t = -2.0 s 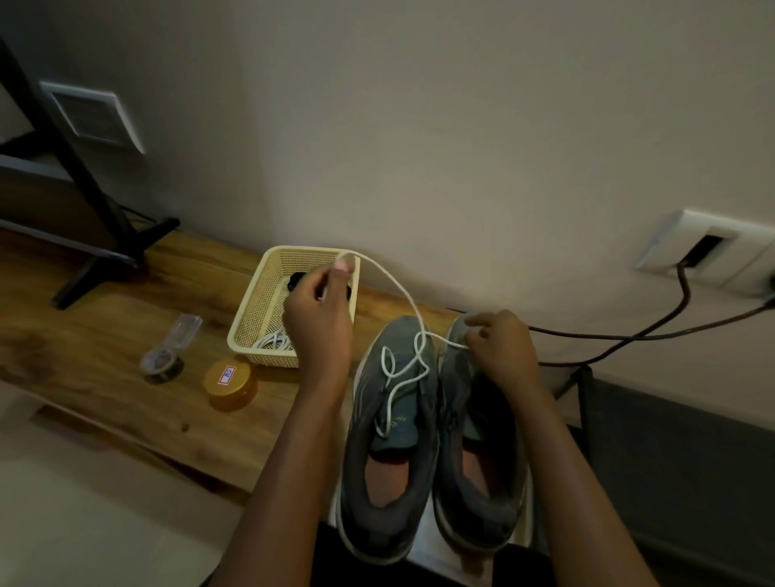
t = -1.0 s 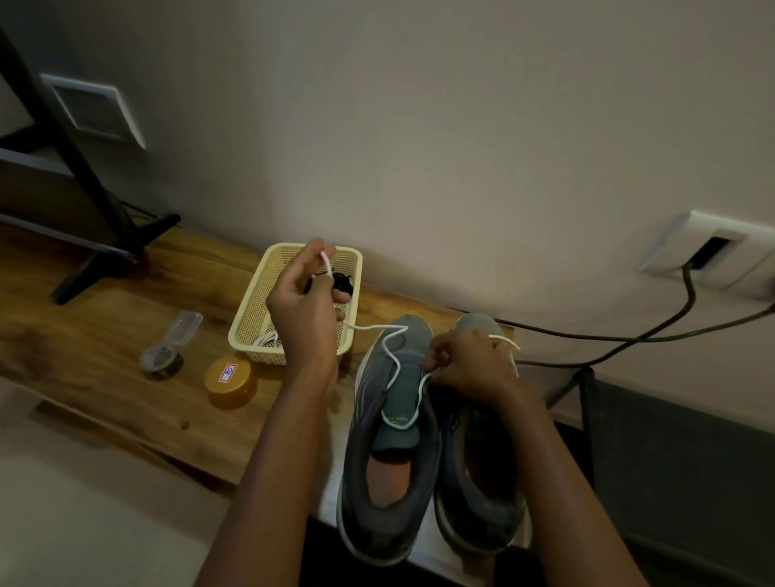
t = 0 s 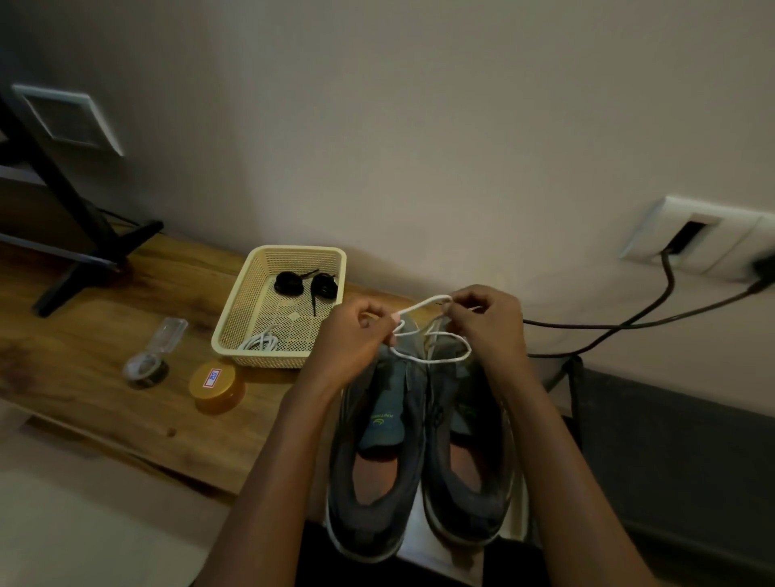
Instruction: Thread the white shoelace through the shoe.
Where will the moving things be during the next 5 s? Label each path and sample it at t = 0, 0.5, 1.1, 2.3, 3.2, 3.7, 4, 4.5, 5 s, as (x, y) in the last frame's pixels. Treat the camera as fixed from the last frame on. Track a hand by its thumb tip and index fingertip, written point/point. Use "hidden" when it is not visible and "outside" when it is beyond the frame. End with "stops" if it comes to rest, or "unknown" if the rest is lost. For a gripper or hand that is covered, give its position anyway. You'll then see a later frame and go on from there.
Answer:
white shoelace: (426, 345) (424, 334) (416, 342) (406, 338) (406, 338) (399, 341) (409, 341) (404, 343) (404, 347)
left hand: (396, 308)/(399, 315) (411, 329)/(403, 292) (399, 363)/(400, 359) (408, 368)/(406, 355) (403, 357)/(398, 340) (347, 320)/(344, 323) (395, 323)/(395, 327) (391, 349)/(387, 351) (403, 359)/(399, 342)
right hand: (447, 307)/(442, 305) (418, 342)/(405, 329) (426, 353)/(416, 352) (418, 347)/(414, 351) (412, 348)/(427, 350) (416, 355)/(427, 359) (432, 340)/(435, 344) (399, 361)/(425, 350) (400, 355)/(423, 354)

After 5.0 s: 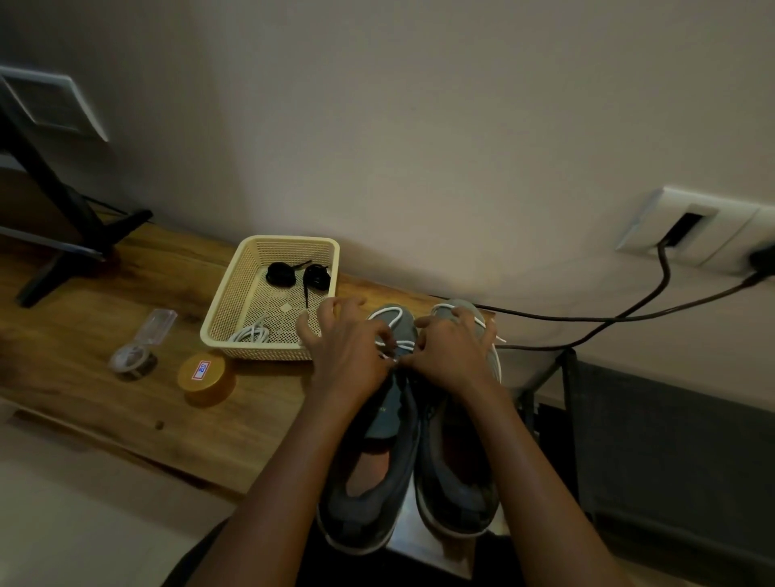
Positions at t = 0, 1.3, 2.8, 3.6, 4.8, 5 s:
white shoelace: (397, 339) (389, 352) (415, 340) (401, 323) (453, 328) (453, 328)
left hand: (396, 351)/(392, 335) (327, 314)/(325, 311) (351, 290)/(356, 275) (386, 348)/(366, 332) (345, 351)/(349, 350) (348, 357)/(359, 354)
right hand: (393, 348)/(416, 347) (409, 350)/(419, 350) (444, 299)/(443, 269) (391, 320)/(391, 317) (378, 344)/(373, 345) (371, 348)/(372, 348)

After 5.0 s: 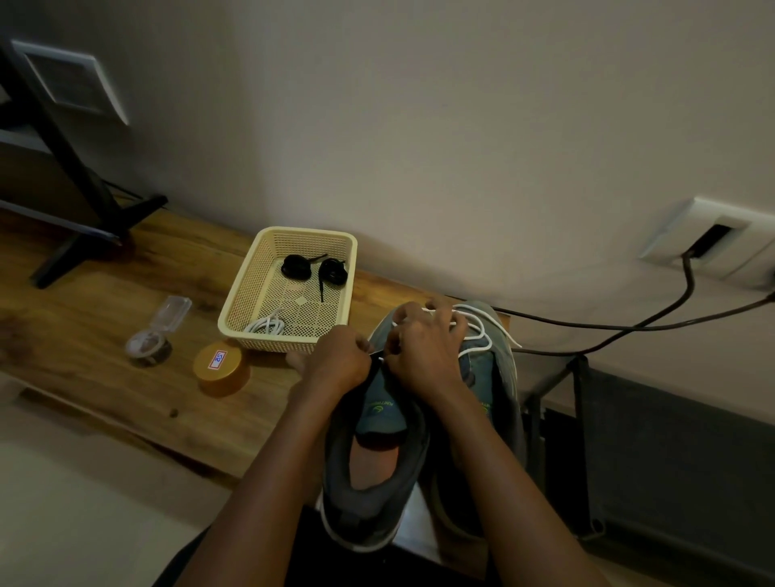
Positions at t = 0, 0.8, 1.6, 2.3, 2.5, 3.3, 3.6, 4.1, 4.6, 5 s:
white shoelace: (472, 329) (473, 330) (467, 330) (405, 339) stops
left hand: (364, 354)/(375, 351) (365, 352)/(376, 348) (368, 360)/(374, 358) (370, 326)/(369, 320) (379, 340)/(372, 330) (375, 328)/(377, 322) (362, 318)/(361, 318) (377, 337)/(374, 334) (377, 324)/(374, 317) (379, 340)/(379, 335)
right hand: (389, 345)/(389, 346) (398, 335)/(396, 336) (400, 347)/(398, 346) (418, 344)/(439, 347) (403, 354)/(430, 342) (412, 358)/(426, 335) (413, 359)/(426, 342) (411, 361)/(423, 342) stops

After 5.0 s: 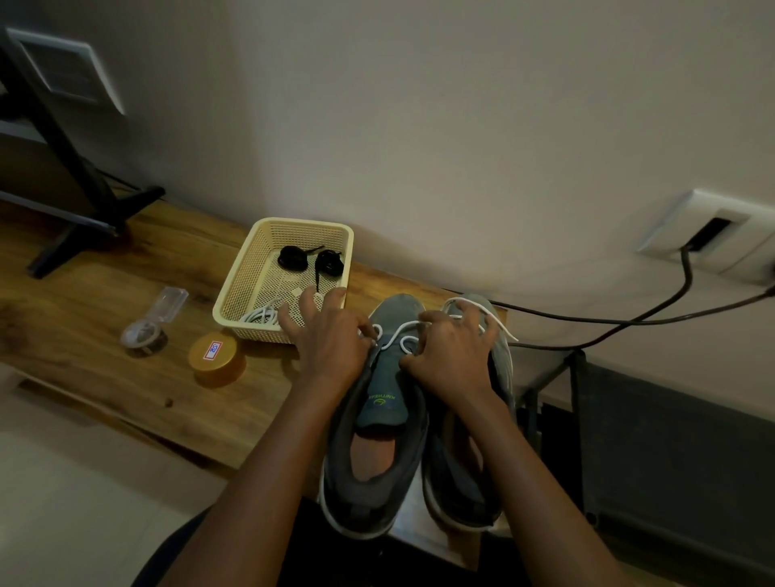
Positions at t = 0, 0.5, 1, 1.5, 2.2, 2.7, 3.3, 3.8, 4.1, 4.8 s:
white shoelace: (400, 334) (396, 333) (393, 334) (392, 341) (409, 350) (396, 346) (396, 347) (396, 345) (396, 346) (399, 441)
left hand: (375, 332)/(375, 327) (345, 308)/(348, 305) (345, 300)/(348, 299) (375, 328)/(375, 321) (365, 274)/(360, 282) (294, 205)/(298, 193) (366, 312)/(373, 302) (357, 321)/(362, 330) (345, 292)/(354, 296) outside
right hand: (405, 354)/(415, 339) (408, 350)/(421, 321) (409, 349)/(424, 325) (404, 347)/(422, 333) (455, 323)/(449, 323) (489, 282)/(488, 280) (421, 326)/(411, 326) (429, 339)/(416, 335) (436, 319)/(440, 327) (599, 106)/(609, 91)

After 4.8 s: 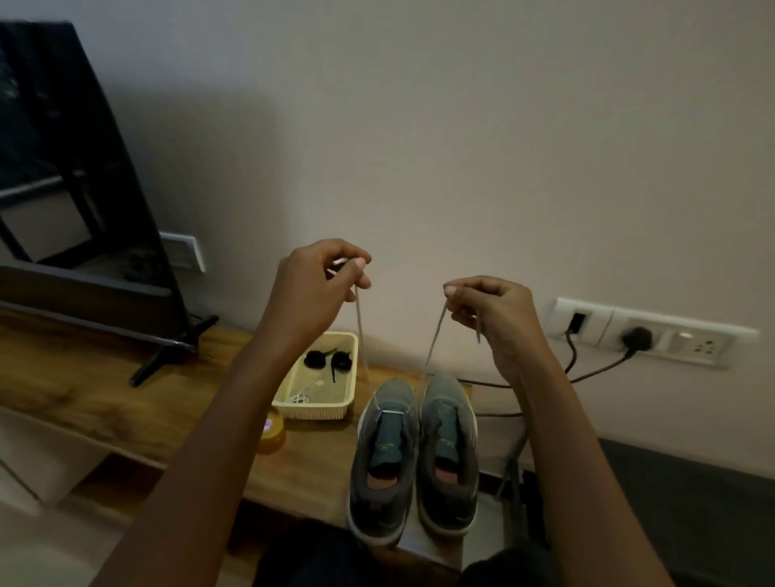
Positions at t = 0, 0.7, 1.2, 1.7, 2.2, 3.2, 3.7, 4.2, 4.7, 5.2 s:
white shoelace: (391, 410) (397, 425) (397, 423) (397, 419) (395, 402) (376, 409) (373, 409) (375, 410) (385, 412) (381, 413)
left hand: (357, 256)/(369, 254) (348, 230)/(366, 223) (372, 213)/(330, 159) (370, 196)/(320, 151) (341, 321)/(333, 311) (370, 413)/(370, 410) (372, 414)/(369, 411) (380, 424)/(387, 423) (367, 408)/(372, 416) (377, 411)/(377, 415)
right hand: (446, 292)/(445, 290) (476, 254)/(465, 250) (458, 236)/(459, 232) (438, 233)/(448, 238) (436, 345)/(437, 339) (390, 403)/(389, 405) (383, 403)/(384, 409) (390, 404)/(388, 412) stops

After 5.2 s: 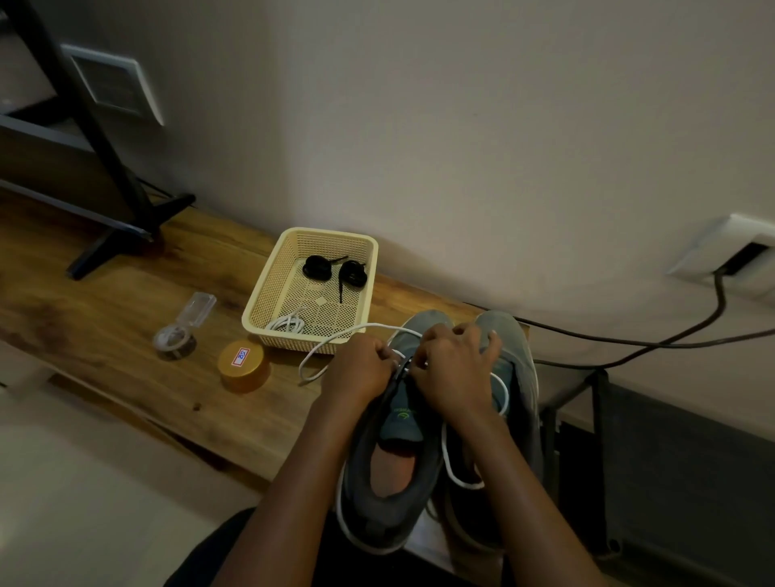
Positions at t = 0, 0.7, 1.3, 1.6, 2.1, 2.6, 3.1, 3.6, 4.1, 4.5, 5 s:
white shoelace: (403, 359) (417, 366) stops
left hand: (397, 357)/(397, 361) (387, 350)/(388, 365) (391, 335)/(393, 337) (400, 359)/(400, 358) (369, 324)/(371, 323) (391, 341)/(390, 341) (398, 349)/(395, 346) (393, 339)/(391, 327) (375, 330)/(375, 328) (398, 353)/(395, 349) (403, 350)/(397, 347)
right hand: (415, 354)/(419, 356) (438, 358)/(463, 368) (430, 399)/(452, 404) (471, 334)/(477, 331) (439, 372)/(450, 366) (437, 373)/(447, 371) (438, 372)/(443, 361) (439, 375)/(447, 377) stops

